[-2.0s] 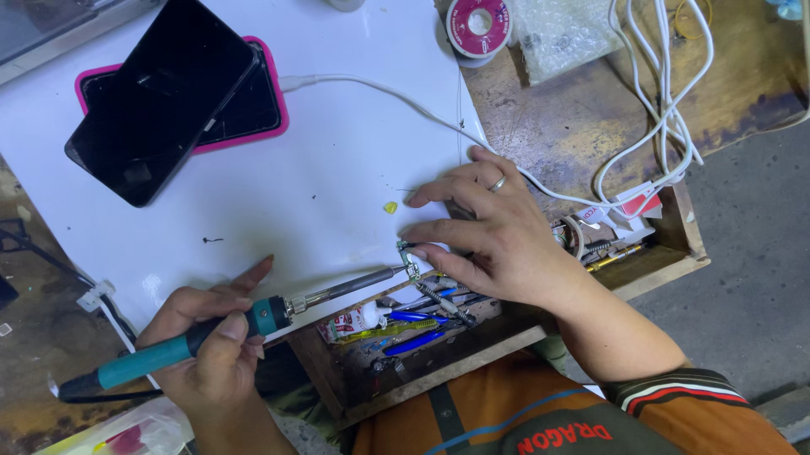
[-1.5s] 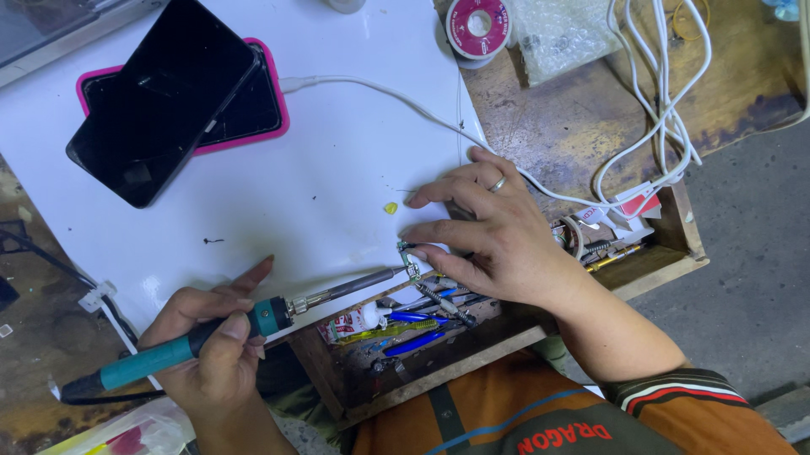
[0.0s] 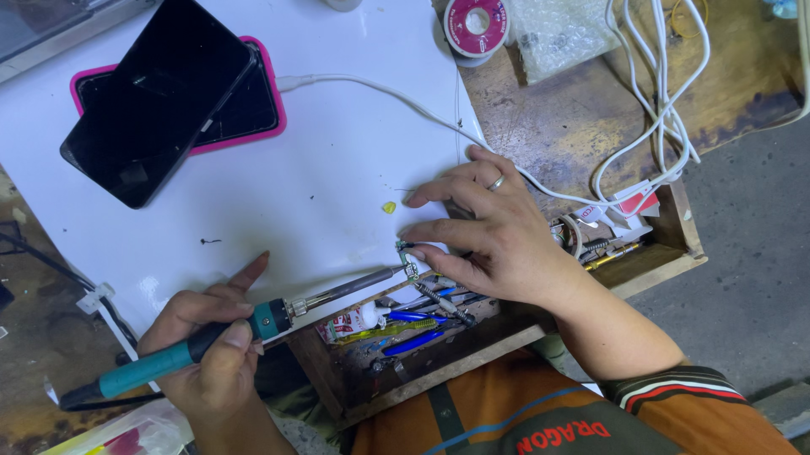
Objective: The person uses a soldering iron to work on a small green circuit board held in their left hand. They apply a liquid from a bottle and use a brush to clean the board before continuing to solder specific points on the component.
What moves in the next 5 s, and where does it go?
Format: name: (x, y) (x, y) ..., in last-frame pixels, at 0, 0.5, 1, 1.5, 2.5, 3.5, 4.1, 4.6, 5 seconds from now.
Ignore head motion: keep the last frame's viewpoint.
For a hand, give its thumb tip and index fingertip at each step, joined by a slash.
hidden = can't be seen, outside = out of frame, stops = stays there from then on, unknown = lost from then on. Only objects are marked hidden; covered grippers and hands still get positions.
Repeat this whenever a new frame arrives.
teal soldering iron: (240, 329) (240, 331) (240, 332) (241, 332) (243, 333) (243, 332) (239, 332) (236, 302) (247, 303)
left hand: (236, 326)/(242, 318) (236, 333)/(244, 318) (236, 330)/(244, 320) (235, 334)/(242, 320) (236, 329)/(245, 319) (236, 331)/(245, 320) (227, 332)/(237, 318) (223, 308)/(218, 288) (238, 301)/(238, 290)

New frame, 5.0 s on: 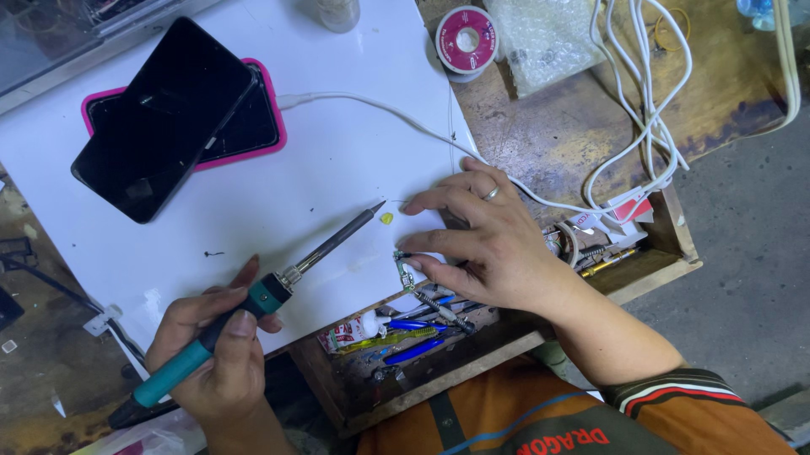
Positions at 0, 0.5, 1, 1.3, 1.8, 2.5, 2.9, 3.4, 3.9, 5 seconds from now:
teal soldering iron: (249, 311) (260, 309) (260, 310) (236, 328) (240, 344) stops
left hand: (241, 309)/(242, 299) (257, 306)/(254, 301) (255, 305)/(251, 296) (216, 329)/(227, 319) (229, 341)/(239, 328) (236, 338)/(248, 327) stops

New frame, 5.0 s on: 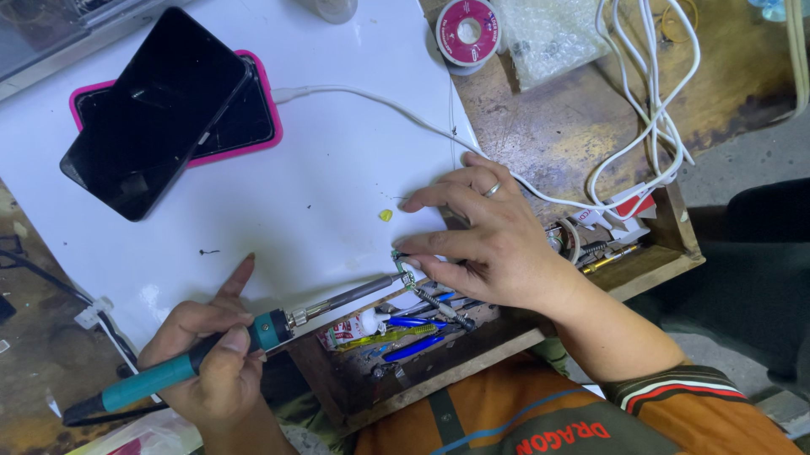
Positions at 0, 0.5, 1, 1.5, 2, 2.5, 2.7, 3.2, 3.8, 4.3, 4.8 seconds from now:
left hand: (234, 336)/(244, 323) (228, 338)/(240, 324) (231, 337)/(241, 323) (233, 335)/(241, 325) (231, 335)/(240, 324) (224, 340)/(234, 325) (225, 337)/(234, 325) (227, 338)/(237, 324) (222, 343)/(228, 329) (224, 343)/(232, 328) (228, 338)/(234, 325)

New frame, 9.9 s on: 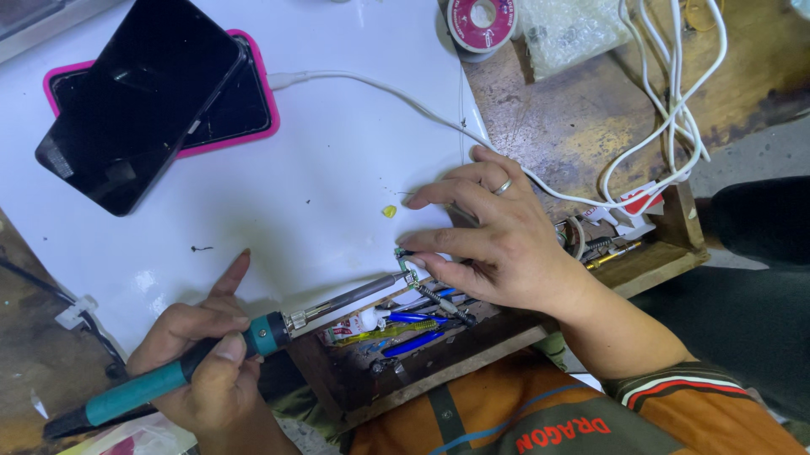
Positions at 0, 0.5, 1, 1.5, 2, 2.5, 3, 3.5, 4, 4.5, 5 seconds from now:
teal soldering iron: (233, 346) (226, 349) (228, 348) (227, 349) (226, 351) (225, 352) (219, 353) (218, 355) (220, 369) (150, 438) (25, 437)
small green circuit board: (406, 268) (405, 266) (405, 266) (403, 267) (404, 270) (402, 271) (400, 269) (402, 272) (429, 338) outside outside
left hand: (233, 340)/(237, 327) (220, 350)/(227, 332) (228, 343)/(230, 333) (224, 345)/(229, 332) (222, 348)/(229, 332) (226, 344)/(230, 333) (219, 348)/(221, 334) (212, 351)/(217, 336) (194, 348)/(204, 337) (107, 381)/(111, 367) (15, 361)/(13, 360)
right hand: (426, 266)/(411, 250) (425, 264)/(410, 247) (424, 265)/(410, 248) (424, 265)/(410, 247) (425, 266)/(410, 248) (425, 267)/(410, 247) (424, 264)/(409, 248) (424, 264)/(413, 247) (431, 279)/(421, 263) (465, 351)/(473, 286) (547, 325)/(580, 271)

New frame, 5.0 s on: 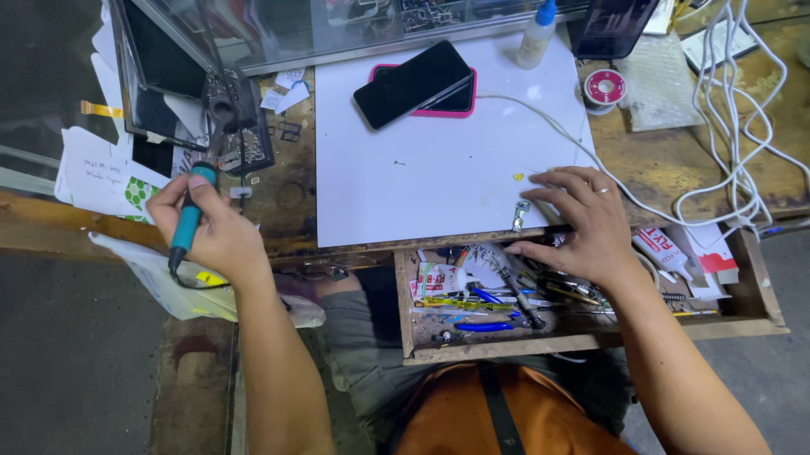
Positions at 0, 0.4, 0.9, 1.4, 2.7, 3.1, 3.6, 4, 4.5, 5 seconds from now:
teal soldering iron: (200, 183) (135, 179) (121, 184) hidden hidden hidden hidden hidden hidden hidden
small green circuit board: (520, 216) (520, 216) (520, 216) (520, 216) (467, 185) (462, 190) (456, 194) (449, 190) (449, 190) (450, 198)
plastic bottle with blue needle cap: (535, 38) (535, 38) (535, 38) outside (414, 165) (406, 168) (390, 168) (315, 167) (304, 177) (304, 177)
yellow-handled brush: (466, 305) (466, 305) (466, 305) (466, 305) (466, 305) (466, 305) (466, 305) (466, 305) (434, 269) (445, 260)
left hand: (193, 182)/(191, 183) (122, 182)/(116, 184) (278, 164)/(282, 164) (469, 5)/outside (388, 187)/(404, 167) (386, 184)/(399, 166) (379, 192)/(378, 159) (337, 172)/(295, 162) (425, 290)/(419, 279) (423, 285)/(419, 277)
right hand: (512, 245)/(528, 193) (483, 234)/(500, 184) (471, 215)/(487, 174) (476, 210)/(474, 165) (462, 213)/(465, 174) (462, 214)/(465, 175) (462, 216)/(463, 175) (459, 208)/(459, 169) (452, 205)/(451, 167) (453, 186)/(453, 173)

